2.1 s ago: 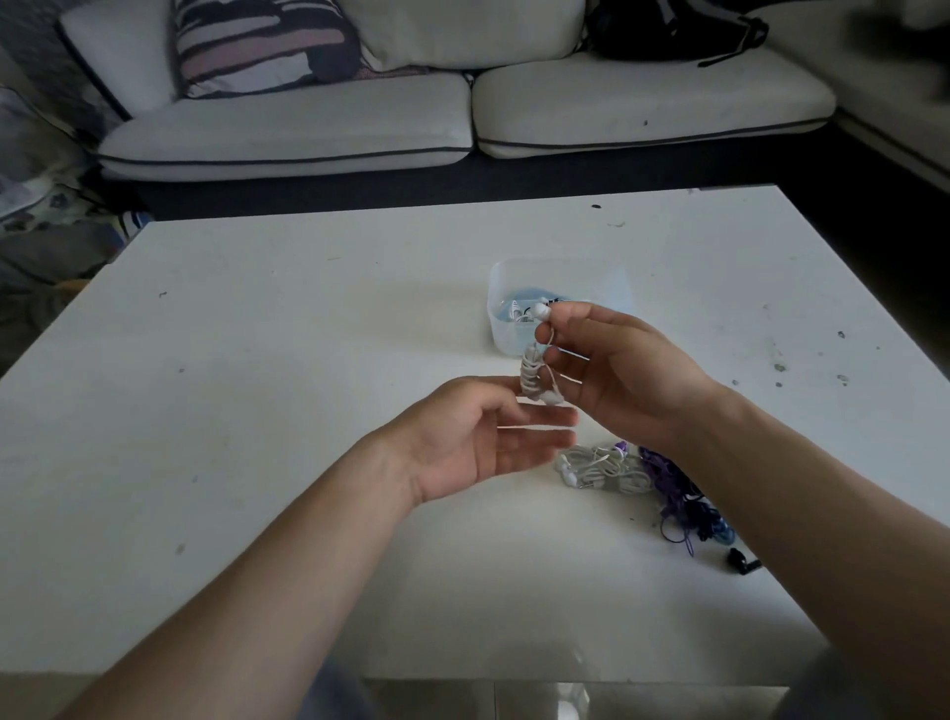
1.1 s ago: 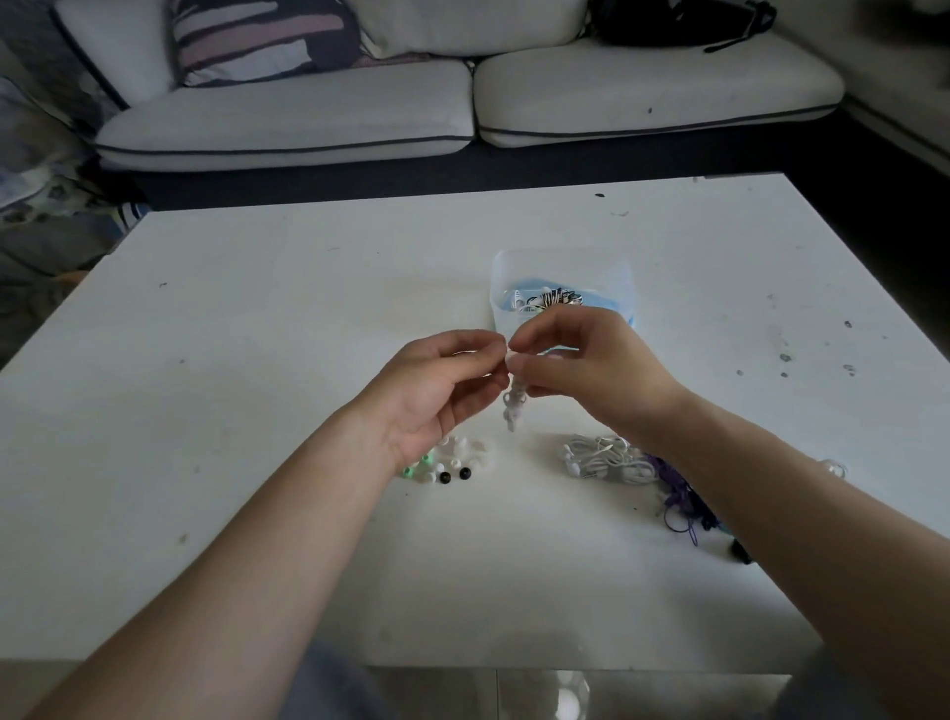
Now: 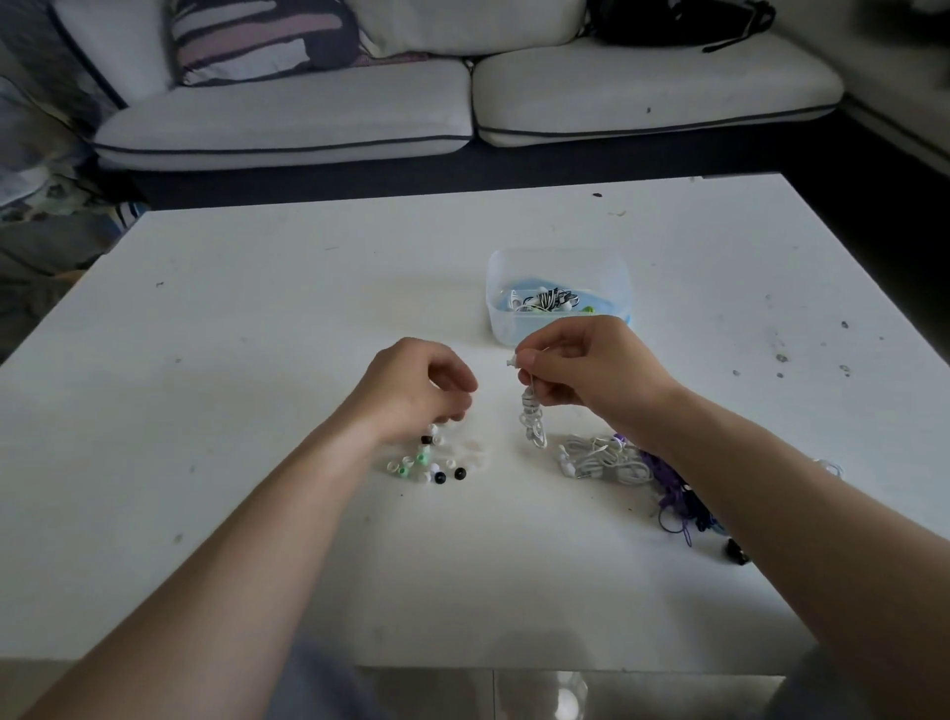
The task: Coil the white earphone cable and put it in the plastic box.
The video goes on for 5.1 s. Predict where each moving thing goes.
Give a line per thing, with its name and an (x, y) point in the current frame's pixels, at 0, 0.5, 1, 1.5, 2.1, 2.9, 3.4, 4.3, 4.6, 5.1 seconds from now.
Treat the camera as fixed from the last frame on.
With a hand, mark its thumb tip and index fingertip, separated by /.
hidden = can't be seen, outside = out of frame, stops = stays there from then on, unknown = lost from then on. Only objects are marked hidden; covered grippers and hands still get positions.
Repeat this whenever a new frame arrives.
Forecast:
tightly wound white earphones: (531, 413) (518, 410) (514, 403) (519, 402) (521, 405) (521, 411) (524, 406) (569, 275) hidden hidden
left hand: (461, 402)/(472, 392) (486, 360)/(482, 340) (485, 365)/(486, 338) (492, 357)/(486, 333) (493, 362)/(492, 338) (496, 367)/(495, 345) (493, 354)/(496, 336) (551, 276)/(539, 265) (551, 252)/(545, 254) (546, 416)/(555, 409)
right hand: (517, 361)/(519, 365) (512, 359)/(509, 359) (514, 355)/(514, 354) (514, 356)/(511, 353) (514, 359)/(509, 358) (512, 365)/(510, 364) (518, 355)/(515, 356) (588, 269)/(585, 268) (617, 259)/(617, 270) (616, 407)/(594, 403)

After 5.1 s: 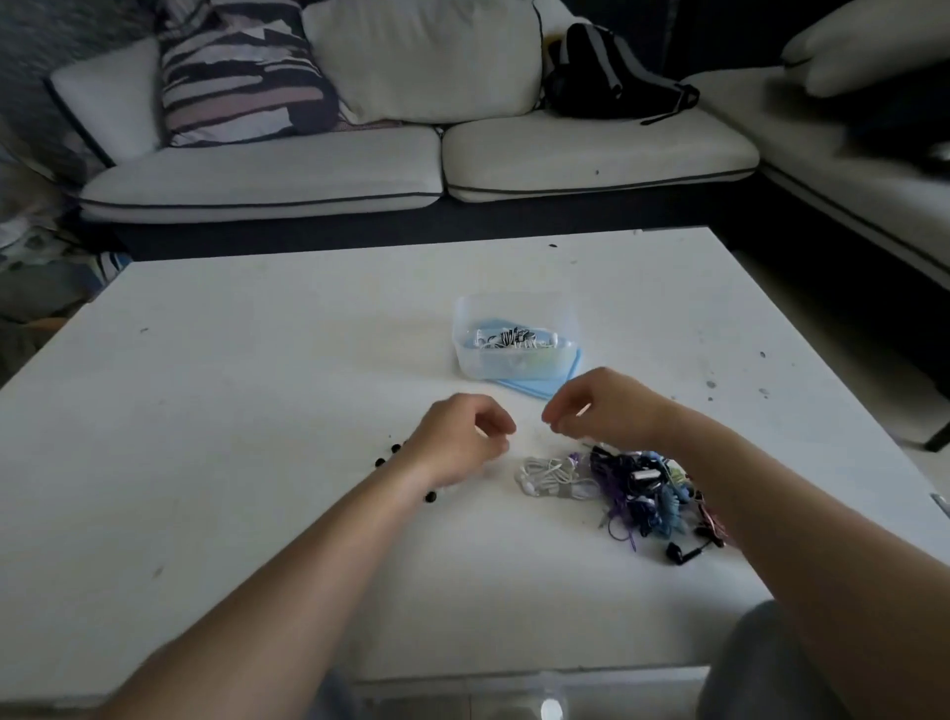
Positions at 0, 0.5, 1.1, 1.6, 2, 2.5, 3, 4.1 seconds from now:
looped white earphones: (549, 471) (547, 463) (533, 417) (513, 438) (507, 453) (510, 441) (516, 438) (525, 430)
left hand: (505, 436)/(513, 429) (493, 433)/(502, 424) (503, 386)/(517, 383) (471, 393)/(473, 376) (453, 421)/(444, 406) (409, 482)/(414, 485) (409, 474)/(423, 479) (446, 386)/(440, 357)
right hand: (565, 425)/(546, 423) (550, 441)/(542, 443) (530, 396)/(524, 398) (475, 375)/(480, 392) (458, 412)/(455, 412) (468, 405)/(459, 391) (466, 401)/(463, 397) (463, 375)/(470, 379)

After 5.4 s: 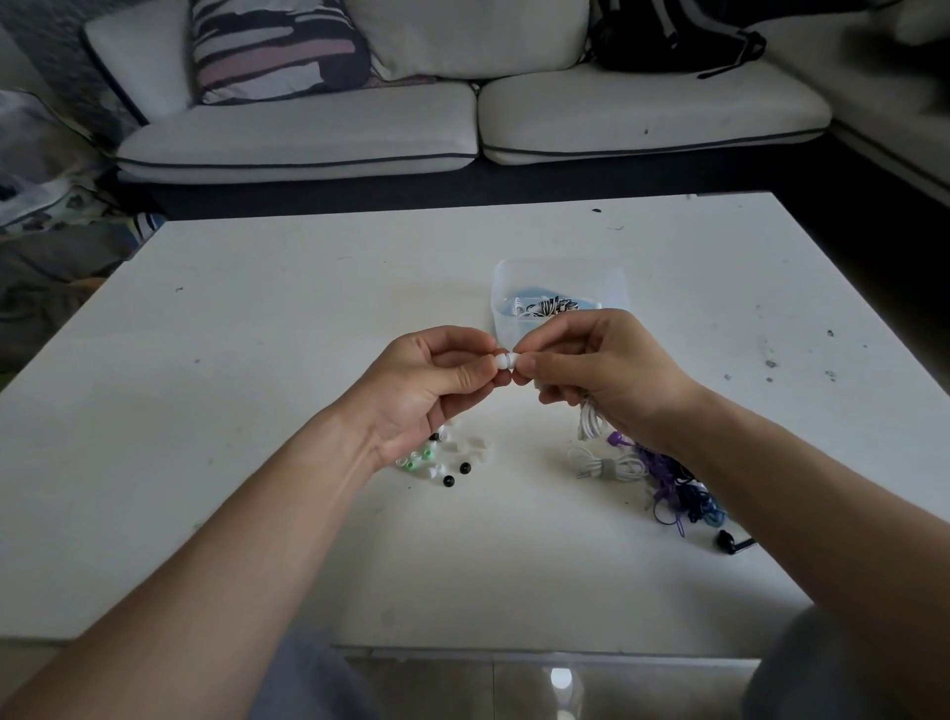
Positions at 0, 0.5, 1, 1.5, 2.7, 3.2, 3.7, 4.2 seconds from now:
looped white earphones: (591, 417) (597, 418) (598, 419) (593, 399) (545, 446) (543, 442) (539, 421) (540, 417)
white silicone ear tip: (503, 361) (506, 362) (511, 366) (522, 333) hidden hidden hidden hidden
left hand: (497, 368)/(496, 345) (498, 369)/(497, 348) (501, 372)/(500, 351) (523, 383)/(537, 364) (434, 464)/(439, 453) (435, 465)/(430, 462) (465, 395)/(465, 371) (457, 374)/(466, 351)
right hand: (516, 367)/(519, 368) (518, 368)/(520, 368) (523, 374)/(523, 371) (528, 339)/(525, 343) (496, 395)/(491, 406) (498, 392)/(494, 398) (492, 369)/(492, 367) (492, 363)/(495, 365)

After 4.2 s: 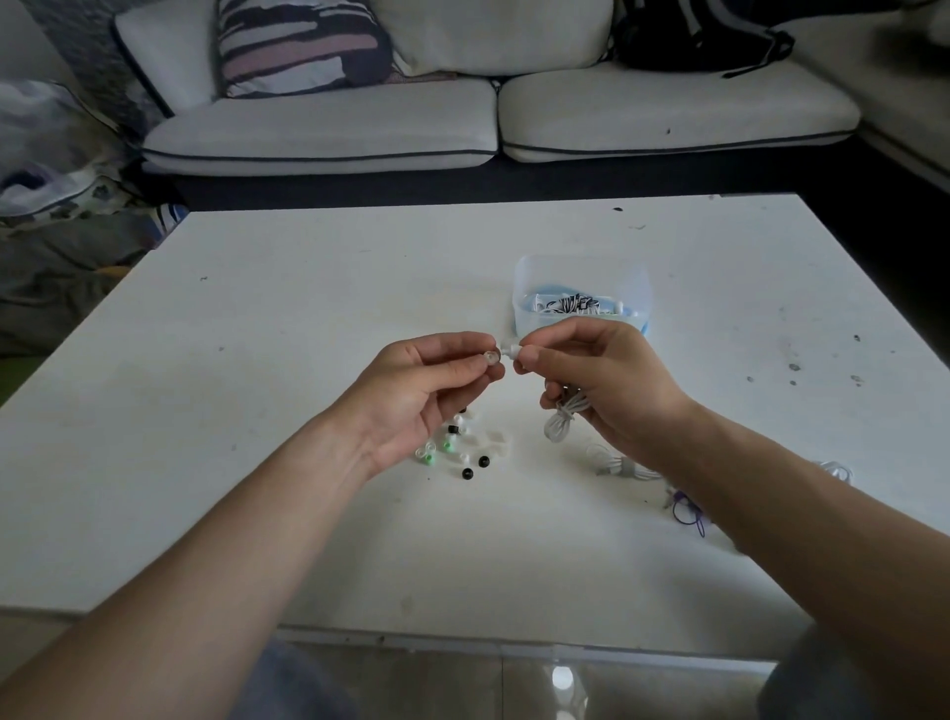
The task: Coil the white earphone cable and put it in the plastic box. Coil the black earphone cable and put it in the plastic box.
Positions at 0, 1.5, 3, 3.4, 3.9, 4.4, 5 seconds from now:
looped white earphones: (564, 413) (569, 421) (593, 315) (574, 302) hidden hidden hidden
black earphones: hidden hidden (682, 447) (682, 447) (682, 447) (696, 448) (657, 344)
left hand: (484, 367)/(493, 344) (494, 376)/(500, 357) (547, 296)/(545, 293) (540, 266)/(549, 272) (649, 450)/(657, 428) (683, 429)/(700, 427) (616, 384)/(636, 361)
right hand: (520, 357)/(522, 359) (518, 373)/(520, 372) (604, 291)/(594, 289) (625, 253)/(621, 261) (710, 409)/(685, 408) (713, 431)/(711, 429) (693, 318)/(667, 326)

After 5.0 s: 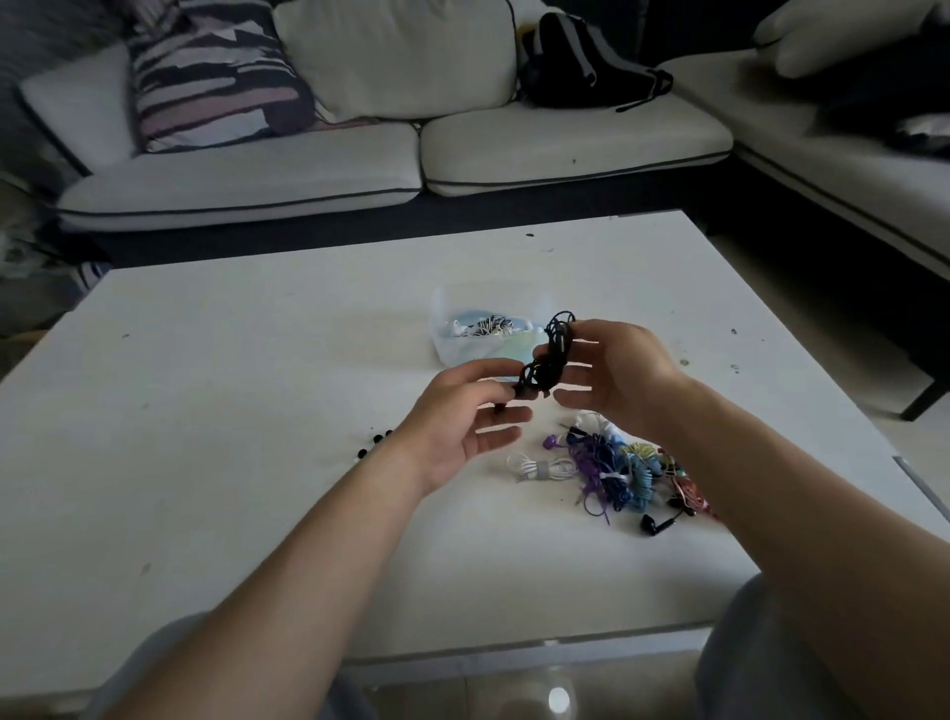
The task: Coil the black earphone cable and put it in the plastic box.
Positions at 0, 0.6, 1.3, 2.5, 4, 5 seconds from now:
black earphones: (551, 356) (471, 439) (489, 429) (495, 443) (491, 426) (501, 430)
black silicone ear tip: (412, 483) (412, 483) (412, 483) hidden (418, 374) (426, 384)
left hand: (510, 396)/(527, 374) (439, 405)/(433, 395) (436, 391)/(438, 376) (394, 473)/(412, 475) (407, 385)/(413, 364) (420, 395)/(423, 377)
right hand: (569, 331)/(548, 340) (433, 411)/(446, 404) (457, 379)/(448, 386) (446, 400)/(446, 404) (437, 374)/(431, 372) (445, 382)/(439, 383)

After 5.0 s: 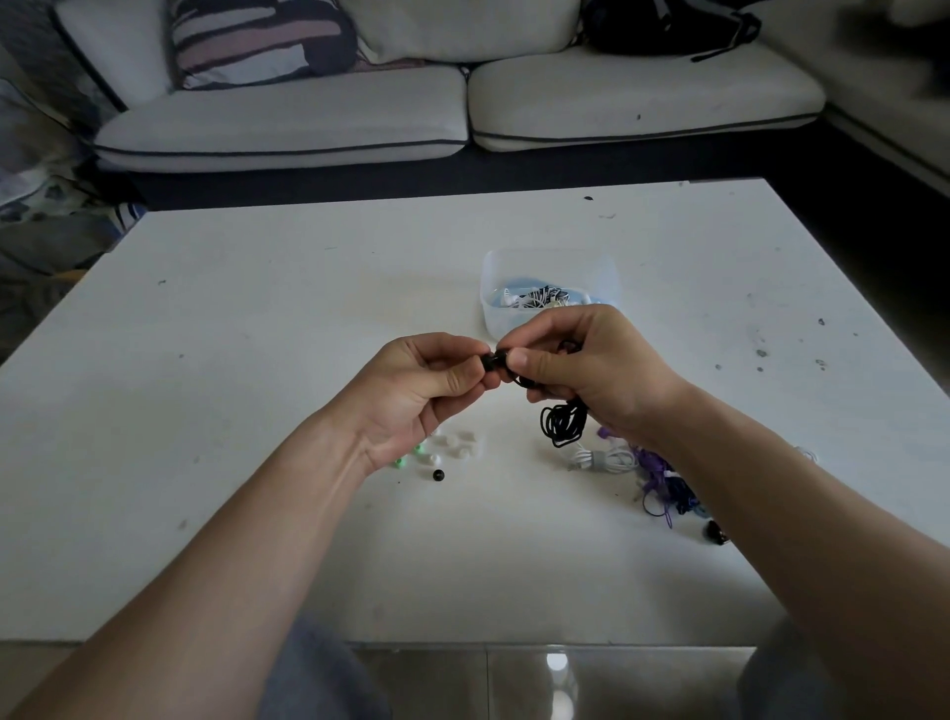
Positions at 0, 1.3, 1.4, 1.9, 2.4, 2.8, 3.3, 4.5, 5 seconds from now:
black earphones: (564, 417) (563, 417) (566, 417) (565, 425) (569, 418) (574, 425) (580, 410) (583, 421) (577, 418)
black silicone ear tip: (488, 361) (490, 358) (493, 363) (496, 370) (495, 360) (501, 366) (502, 353) (511, 365) (511, 357)
left hand: (483, 373)/(490, 355) (489, 367)/(493, 351) (489, 370)/(493, 357) (493, 377)/(492, 363) (493, 370)/(497, 356) (499, 374)/(501, 361) (498, 359)/(506, 349) (505, 373)/(505, 360) (503, 366)/(503, 354)
right hand: (509, 360)/(504, 361) (512, 357)/(507, 361) (511, 360)/(505, 363) (511, 369)/(505, 373) (515, 360)/(509, 366) (514, 366)/(509, 373) (520, 349)/(515, 356) (524, 366)/(521, 374) (521, 360)/(518, 367)

